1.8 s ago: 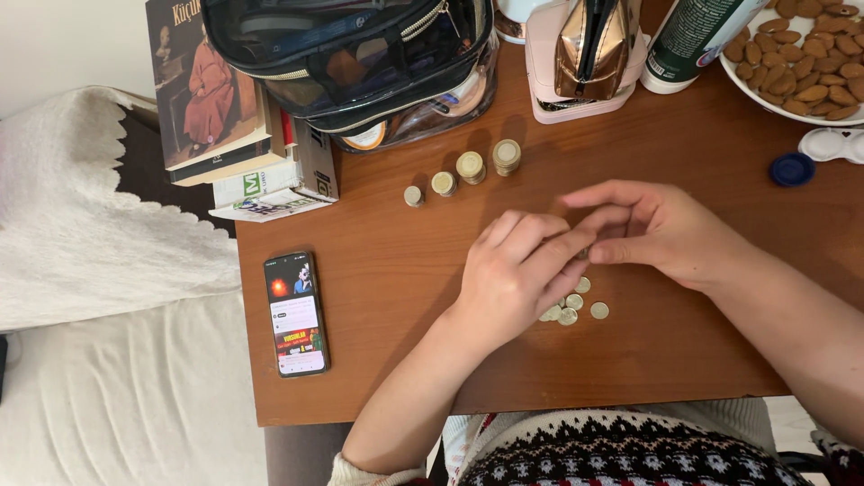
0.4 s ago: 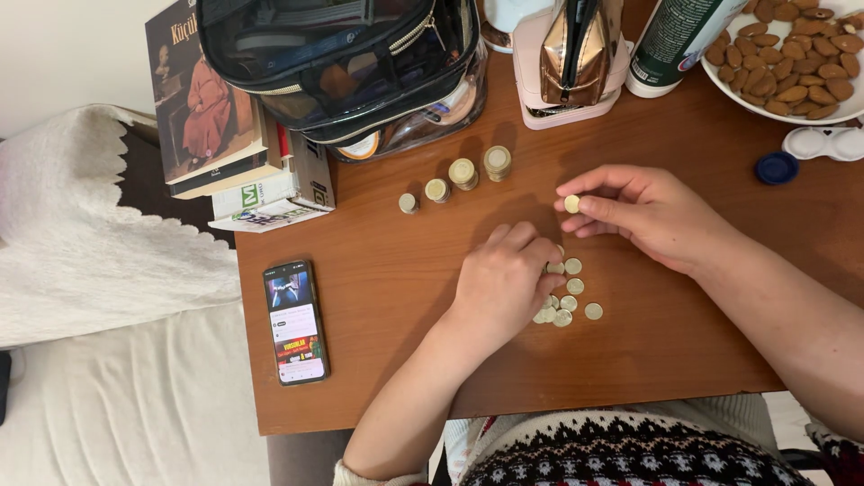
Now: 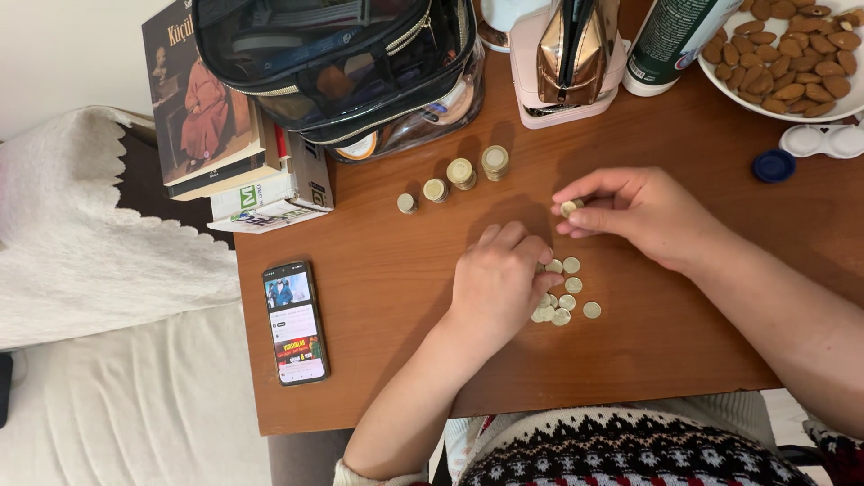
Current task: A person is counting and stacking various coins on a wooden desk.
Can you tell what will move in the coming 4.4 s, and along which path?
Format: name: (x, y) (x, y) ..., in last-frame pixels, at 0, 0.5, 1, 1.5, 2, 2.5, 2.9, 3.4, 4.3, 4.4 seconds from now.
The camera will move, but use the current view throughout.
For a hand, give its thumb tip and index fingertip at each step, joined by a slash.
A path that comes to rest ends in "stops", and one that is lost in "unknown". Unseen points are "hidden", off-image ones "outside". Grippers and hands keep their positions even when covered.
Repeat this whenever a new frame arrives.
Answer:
short stack of small gold coins: (570, 208) (562, 220) (570, 228) (569, 246) (579, 213) (575, 213) (568, 225) (568, 243) (570, 217) (570, 217)
left hand: (554, 281)/(542, 263) (553, 279)/(547, 262) (544, 245)/(539, 231) (560, 253)/(549, 241) (559, 285)/(558, 271) (556, 301)/(548, 288) (535, 237)/(537, 220) (552, 245)/(548, 236) (562, 303)/(561, 286) (558, 296)/(559, 282)
right hand: (579, 214)/(560, 200) (559, 237)/(546, 220) (581, 237)/(565, 219) (576, 259)/(556, 234) (588, 218)/(572, 199) (586, 219)/(568, 200) (582, 231)/(559, 215) (576, 253)/(552, 229) (585, 217)/(565, 206) (585, 218)/(565, 205)

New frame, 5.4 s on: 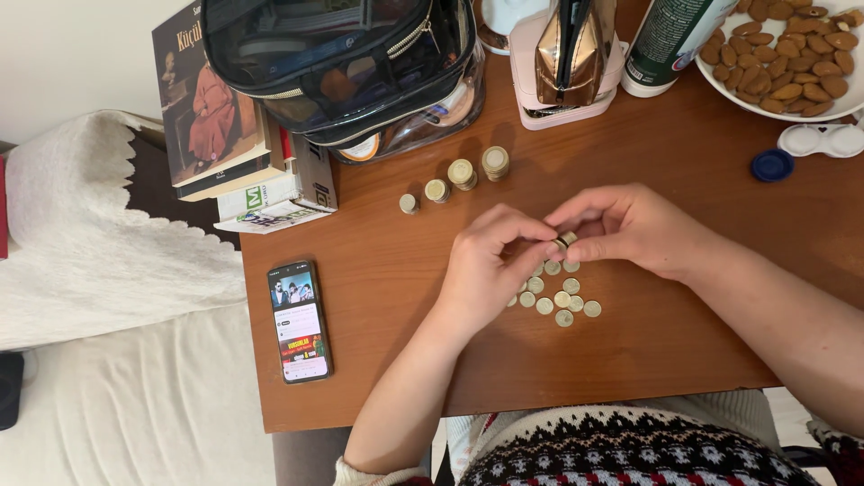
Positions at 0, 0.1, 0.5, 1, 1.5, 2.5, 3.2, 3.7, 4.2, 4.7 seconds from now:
short stack of small gold coins: (566, 240) (566, 240) (564, 242) (563, 245) (430, 244) (424, 213) stops
stack of small brass coins: hidden hidden hidden hidden hidden hidden hidden hidden (549, 219) (566, 224)
pile of loose coins: (556, 290) (556, 290) (556, 290) (556, 290) (556, 290) (556, 290) (539, 257) (539, 246) stops
left hand: (549, 248)/(549, 235) (551, 247)/(545, 238) (558, 257)/(561, 226) (562, 260)/(563, 228) (431, 259)/(422, 241) (442, 261)/(445, 232) (536, 289)/(530, 245) (554, 248)/(539, 231) (536, 225)/(538, 218) (529, 225)/(523, 218)
right hand: (573, 255)/(548, 228) (572, 255)/(547, 229) (573, 252)/(546, 207) (573, 253)/(545, 209) (581, 247)/(554, 211) (584, 247)/(561, 208) (559, 298)/(552, 246) (573, 229)/(557, 203) (567, 232)/(559, 211) (575, 230)/(570, 224)

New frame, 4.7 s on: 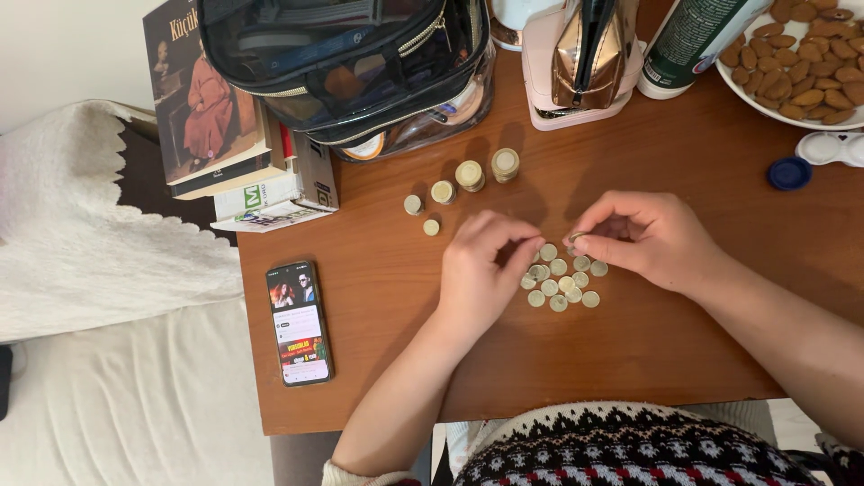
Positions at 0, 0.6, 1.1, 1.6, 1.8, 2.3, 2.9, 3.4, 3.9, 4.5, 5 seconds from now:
stack of small brass coins: (575, 239) (579, 237) (577, 236) (562, 252) (565, 257) (587, 217) (584, 209) (575, 216) (561, 251) (574, 232) (571, 229)
left hand: (538, 241)/(533, 234) (556, 277)/(553, 261) (552, 263)/(545, 253) (546, 256)/(547, 245) (550, 259)/(547, 251) (557, 273)/(549, 256) (567, 274)/(556, 257) (557, 271)/(546, 265) (548, 254)/(547, 243) (566, 290)/(554, 270) (558, 286)/(549, 277)
right hand: (584, 245)/(579, 239) (590, 231)/(582, 232) (590, 230)/(579, 225) (581, 259)/(561, 243) (582, 264)/(563, 248) (605, 222)/(593, 205) (603, 210)/(582, 194) (592, 220)/(572, 204) (575, 261)/(553, 235) (577, 246)/(563, 226) (575, 245)/(561, 222)

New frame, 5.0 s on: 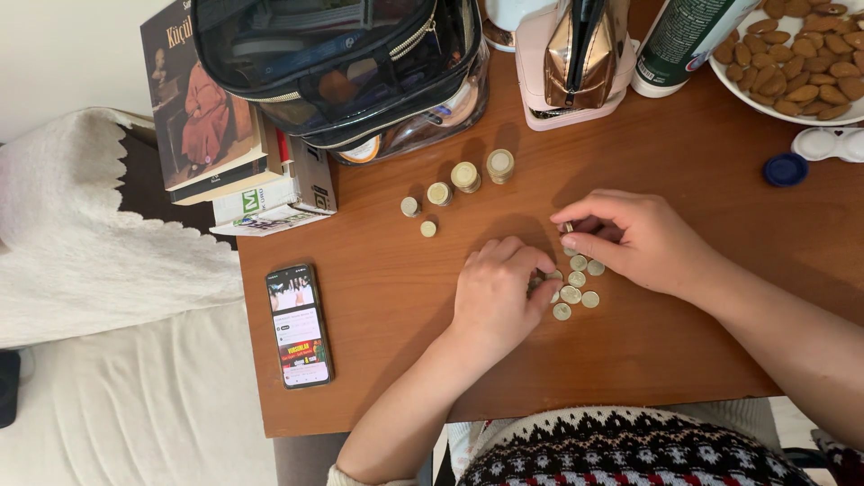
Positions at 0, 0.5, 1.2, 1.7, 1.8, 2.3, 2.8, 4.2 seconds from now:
stack of small brass coins: (567, 227) (567, 235) (567, 261) (581, 218) (578, 222) (579, 221) (577, 220) (585, 208)
left hand: (554, 284)/(545, 275) (537, 251)/(527, 247) (554, 267)/(554, 256) (572, 298)/(555, 280) (561, 281)/(545, 268) (569, 301)/(549, 278) (562, 331)/(559, 317) (582, 330)/(575, 286)
right hand: (570, 243)/(556, 219) (576, 244)/(554, 228) (578, 270)/(548, 240) (593, 227)/(573, 209) (591, 231)/(570, 213) (592, 228)/(572, 210) (587, 229)/(569, 212) (595, 216)/(578, 196)

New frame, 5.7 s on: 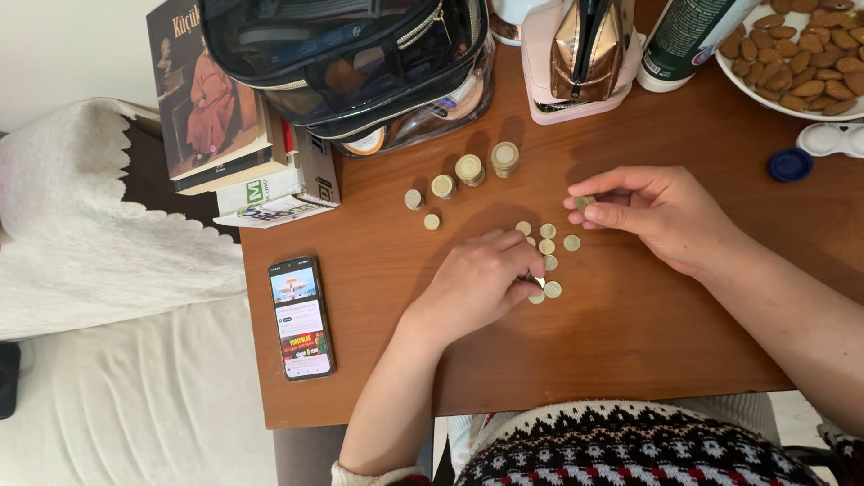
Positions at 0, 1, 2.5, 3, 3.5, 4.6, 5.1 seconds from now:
stack of small brass coins: (585, 204) (568, 263) (565, 257) (567, 258) (575, 240) (568, 264) (570, 247)
left hand: (536, 292)/(532, 277) (554, 263)/(547, 255) (544, 259)/(546, 245) (537, 253)/(523, 248) (514, 299)/(501, 279) (549, 265)/(552, 257) (536, 303)/(526, 285)
right hand: (595, 210)/(577, 191) (580, 268)/(551, 244) (580, 255)/(552, 233) (583, 264)/(561, 250) (592, 236)/(569, 227) (579, 275)/(554, 249) (586, 250)/(563, 238)

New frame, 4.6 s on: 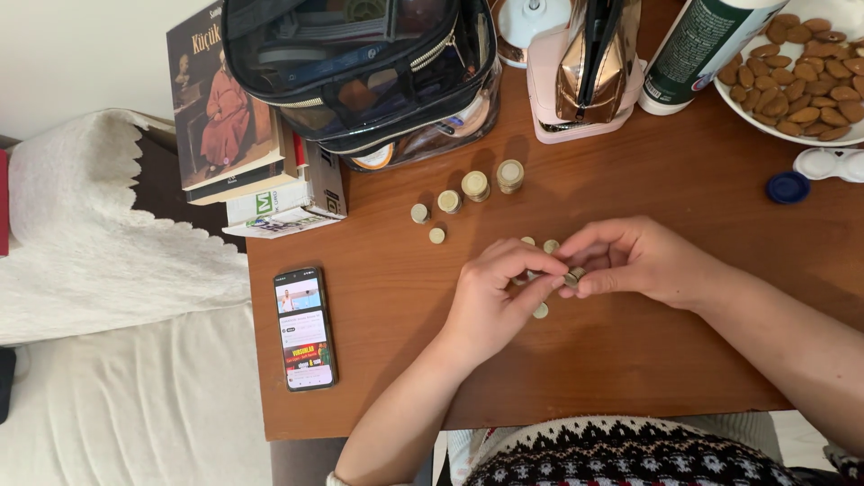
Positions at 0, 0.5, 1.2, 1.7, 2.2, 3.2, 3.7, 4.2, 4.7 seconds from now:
stack of small brass coins: (574, 277) (575, 260) (576, 260) (578, 262) (573, 276) (566, 286) hidden hidden hidden
left hand: (556, 277)/(559, 270) (542, 315)/(532, 296) (543, 320)/(540, 307) (543, 315)/(538, 308) (552, 283)/(553, 274) (559, 299)/(561, 268) (428, 252)/(426, 233) (431, 251)/(423, 237) (436, 256)/(419, 239)
right hand: (584, 288)/(559, 261) (591, 263)/(568, 251) (593, 263)/(570, 250) (594, 263)/(574, 251) (586, 286)/(560, 259) (586, 304)/(554, 254) (588, 281)/(559, 241) stops

